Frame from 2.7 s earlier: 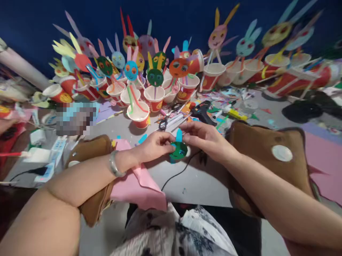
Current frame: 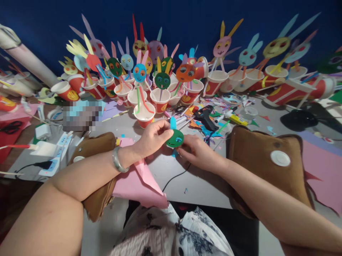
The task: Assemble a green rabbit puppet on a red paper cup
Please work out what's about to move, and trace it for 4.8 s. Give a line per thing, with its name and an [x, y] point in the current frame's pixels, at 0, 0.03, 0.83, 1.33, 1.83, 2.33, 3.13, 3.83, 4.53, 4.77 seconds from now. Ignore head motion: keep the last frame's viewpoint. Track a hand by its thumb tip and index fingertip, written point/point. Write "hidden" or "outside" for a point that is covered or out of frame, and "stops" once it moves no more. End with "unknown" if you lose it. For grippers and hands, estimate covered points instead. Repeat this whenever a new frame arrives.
green paper rabbit face: [175, 139] [175, 140] [181, 147] [181, 149] [180, 149] [181, 149] [180, 149] [177, 150] stops
blue paper rabbit ear: [173, 124] [174, 123] [177, 133] [177, 135] [177, 135] [177, 134] [177, 135] [175, 136] stops
blue paper rabbit ear: [174, 154] [177, 150] [189, 135] [188, 137] [188, 137] [187, 137] [187, 137] [184, 139] stops
left hand: [173, 131]/[168, 134] [174, 131]/[168, 134] [178, 142]/[174, 141] [178, 144]/[174, 143] [178, 144]/[174, 143] [178, 144]/[174, 143] [179, 146]/[179, 144] [181, 145]/[177, 146] stops
right hand: [178, 148]/[179, 150] [180, 146]/[181, 149] [187, 135]/[191, 131] [186, 137]/[190, 133] [185, 138]/[190, 134] [184, 139]/[189, 133] [184, 143]/[188, 128] [181, 143]/[186, 130] [186, 136]/[189, 130] [187, 134]/[189, 128]

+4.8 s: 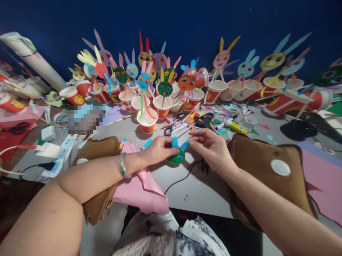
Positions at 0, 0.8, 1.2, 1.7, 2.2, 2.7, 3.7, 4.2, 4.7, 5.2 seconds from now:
right hand: [188, 141]/[190, 135] [186, 145]/[188, 133] [181, 149]/[183, 137] [181, 149]/[185, 137] stops

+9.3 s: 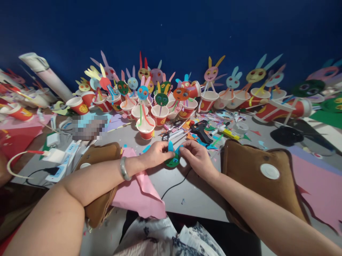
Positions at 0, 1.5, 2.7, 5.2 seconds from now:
right hand: [179, 147]/[181, 149] [191, 136]/[181, 144] [186, 138]/[182, 147] unknown

